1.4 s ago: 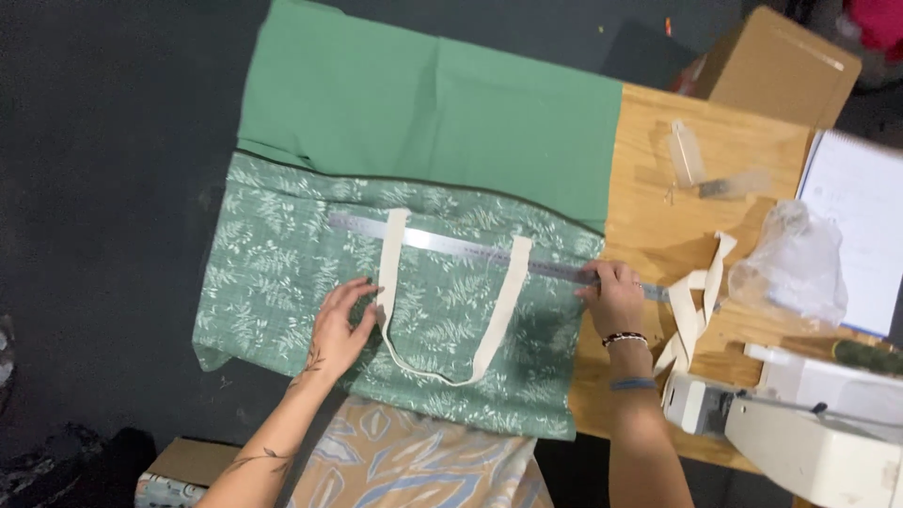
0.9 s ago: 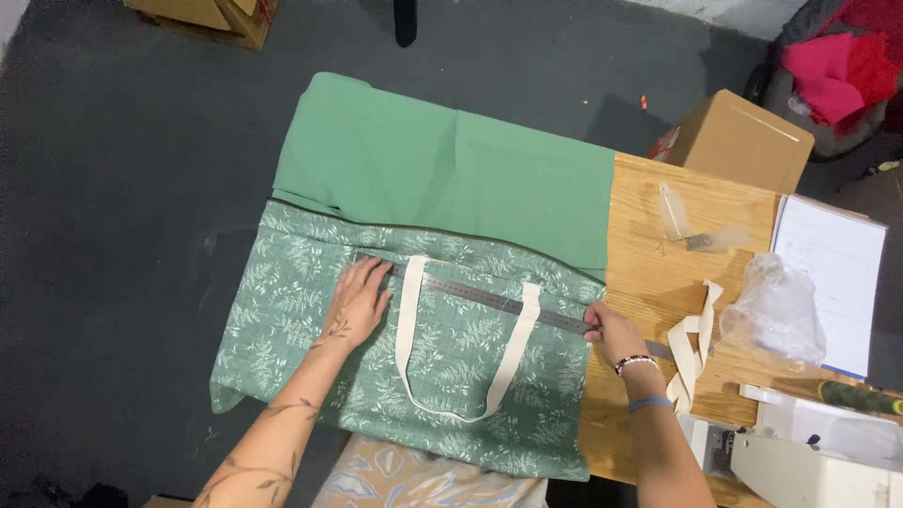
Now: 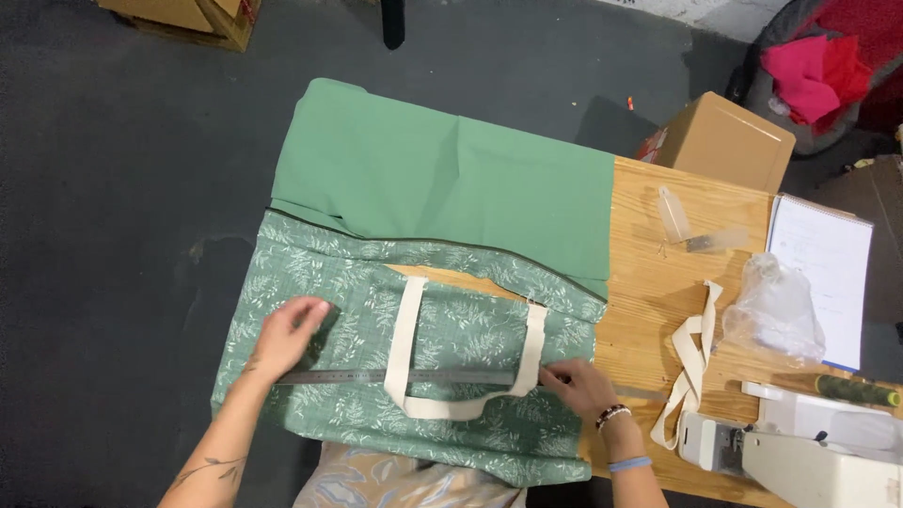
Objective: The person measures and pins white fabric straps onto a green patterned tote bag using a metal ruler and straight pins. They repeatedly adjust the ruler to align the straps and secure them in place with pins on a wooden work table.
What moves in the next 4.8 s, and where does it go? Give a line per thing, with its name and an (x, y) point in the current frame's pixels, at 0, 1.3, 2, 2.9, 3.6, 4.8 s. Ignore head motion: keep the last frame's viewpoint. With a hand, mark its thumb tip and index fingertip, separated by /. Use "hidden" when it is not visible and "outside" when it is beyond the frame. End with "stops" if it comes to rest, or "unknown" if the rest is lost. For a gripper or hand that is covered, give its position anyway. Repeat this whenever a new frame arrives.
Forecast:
metal ruler: (473, 377) (667, 252) (632, 328) (643, 329) stops
green patterned tote bag with lining: (427, 268) (427, 268) (427, 268) (440, 273) (437, 269) (456, 290)
left hand: (323, 307)/(329, 305) (401, 255)/(410, 254) (399, 286)/(405, 274) (380, 278)/(366, 238) (520, 309)/(507, 282) (457, 388)/(390, 364)
right hand: (539, 370)/(561, 394) (679, 376)/(633, 351) (623, 372)/(638, 364) (610, 310)/(617, 298) (490, 259)/(490, 229) (500, 299)/(499, 271)

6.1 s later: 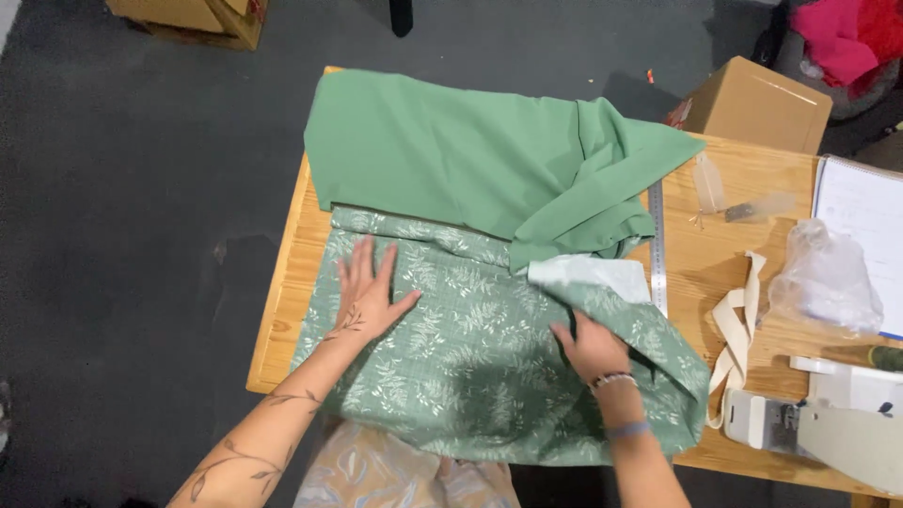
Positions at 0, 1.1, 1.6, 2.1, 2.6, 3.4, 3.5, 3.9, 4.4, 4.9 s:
metal ruler: (659, 294) (659, 294) (656, 287) (661, 287) (718, 279) (792, 255) (827, 240) outside (406, 305) (370, 276)
left hand: (420, 293)/(394, 244) (410, 371)/(383, 330) (524, 403)/(516, 343) (522, 397)/(515, 345) (515, 398)/(515, 342) (510, 375)/(502, 343) (505, 371)/(500, 343) (514, 374)/(512, 348) (349, 292)/(322, 308) (344, 263)/(319, 270)
right hand: (554, 325)/(574, 314) (520, 396)/(534, 352) (639, 298)/(672, 289) (652, 292)/(656, 294) (718, 308)/(715, 305) (751, 346)/(761, 329) (785, 352)/(793, 339) outside (506, 298)/(508, 293) (537, 307)/(553, 314)

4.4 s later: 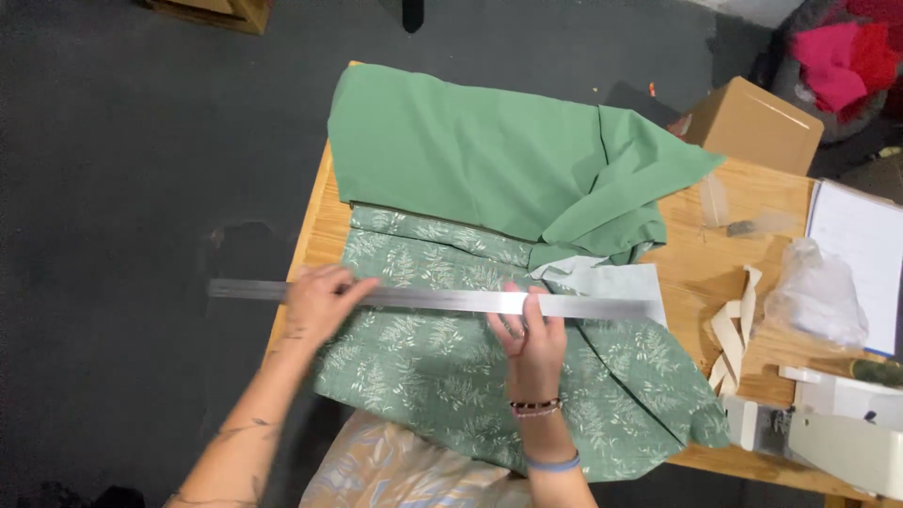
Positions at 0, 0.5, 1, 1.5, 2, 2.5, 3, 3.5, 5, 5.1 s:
metal ruler: (435, 299) (390, 269) (411, 264) (431, 261) stops
green patterned tote bag with lining: (494, 265) (494, 265) (492, 258) (498, 260) (507, 251) stops
left hand: (380, 284)/(352, 298) (368, 255)/(343, 260) (418, 296)/(417, 274) (452, 315)/(444, 278) (447, 308)/(444, 271) (419, 298)/(403, 259) (417, 299)/(402, 260) (411, 295)/(382, 252) stops
right hand: (531, 297)/(531, 292) (548, 306)/(561, 314) (624, 289)/(624, 287) (661, 284)/(688, 275) (565, 325)/(589, 304) (559, 326)/(588, 304) (561, 330)/(584, 308) (566, 330)/(571, 304) (546, 333)/(562, 298) (545, 333)/(563, 297)

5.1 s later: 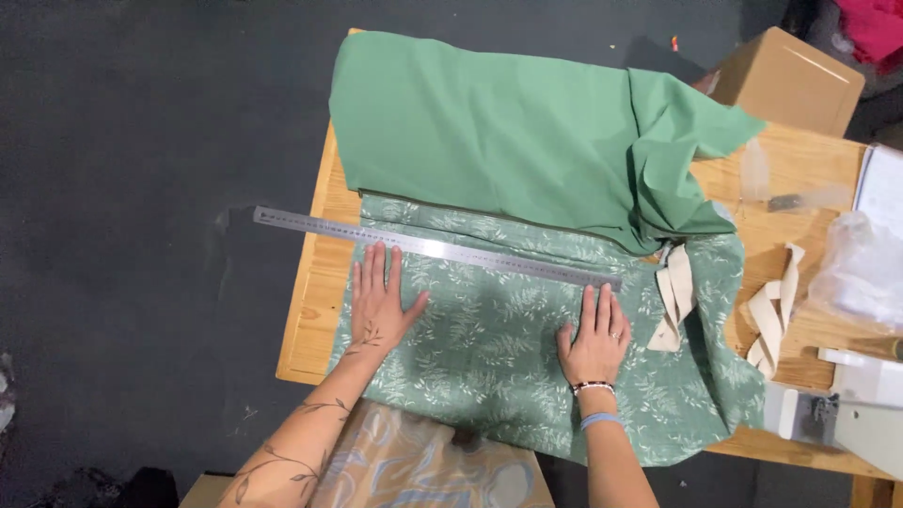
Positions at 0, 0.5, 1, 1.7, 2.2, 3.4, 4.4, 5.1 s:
white fabric strap: (773, 310) (773, 310) (773, 310) (773, 310) (773, 310) (784, 284) (567, 335) (452, 354)
left hand: (428, 294)/(398, 249) (510, 286)/(526, 259) (511, 291)/(521, 245) (446, 301)/(441, 258) (442, 309)/(429, 256) (586, 357)/(590, 312) (482, 341)/(502, 339) (313, 295)/(315, 290)
right hand: (568, 325)/(588, 288) (522, 294)/(538, 262) (526, 292)/(545, 257) (521, 293)/(545, 254) (517, 294)/(547, 254) (754, 299)/(785, 288) (523, 356)/(506, 342) (671, 372)/(656, 378)

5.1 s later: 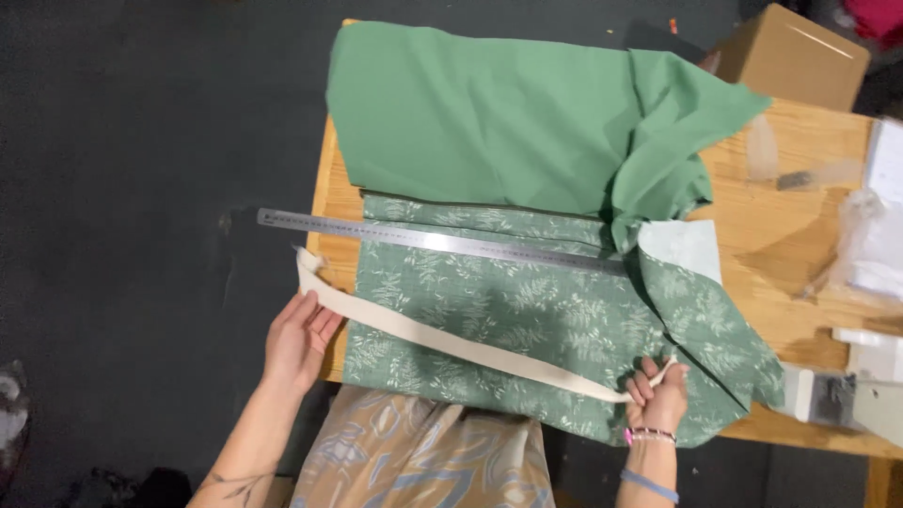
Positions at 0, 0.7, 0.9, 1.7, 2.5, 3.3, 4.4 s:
white fabric strap: (459, 347) (487, 344) (453, 331) (449, 351) (445, 343) (448, 343) (455, 345)
left hand: (316, 294)/(317, 289) (438, 298)/(449, 276) (422, 303)/(425, 294) (436, 342)/(447, 332) (425, 276)/(409, 237) stops
right hand: (680, 357)/(665, 363) (450, 277)/(450, 275) (445, 278)/(450, 270) (466, 246)/(468, 244) (451, 241)/(456, 238) (458, 262)/(457, 241) (437, 259)/(441, 233)

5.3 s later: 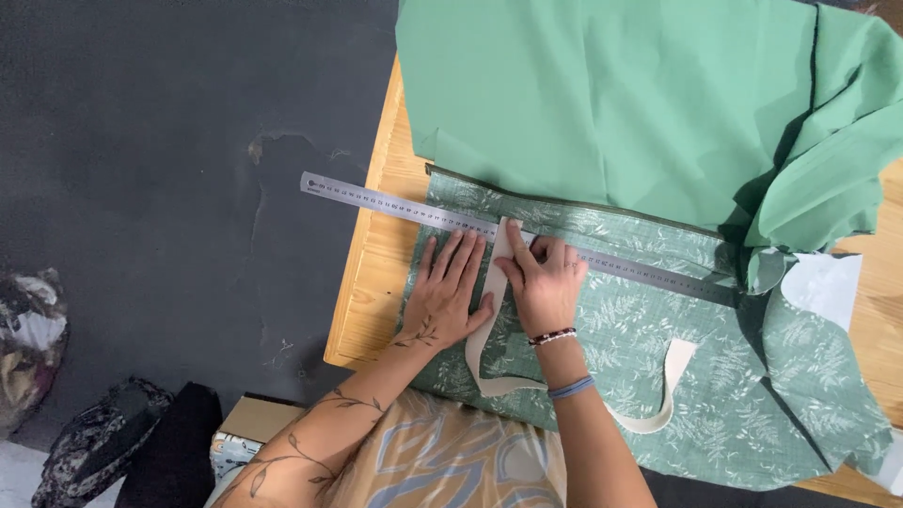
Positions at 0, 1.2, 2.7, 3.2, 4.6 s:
left hand: (491, 291)/(487, 238) (499, 303)/(503, 252) (497, 301)/(487, 239) stops

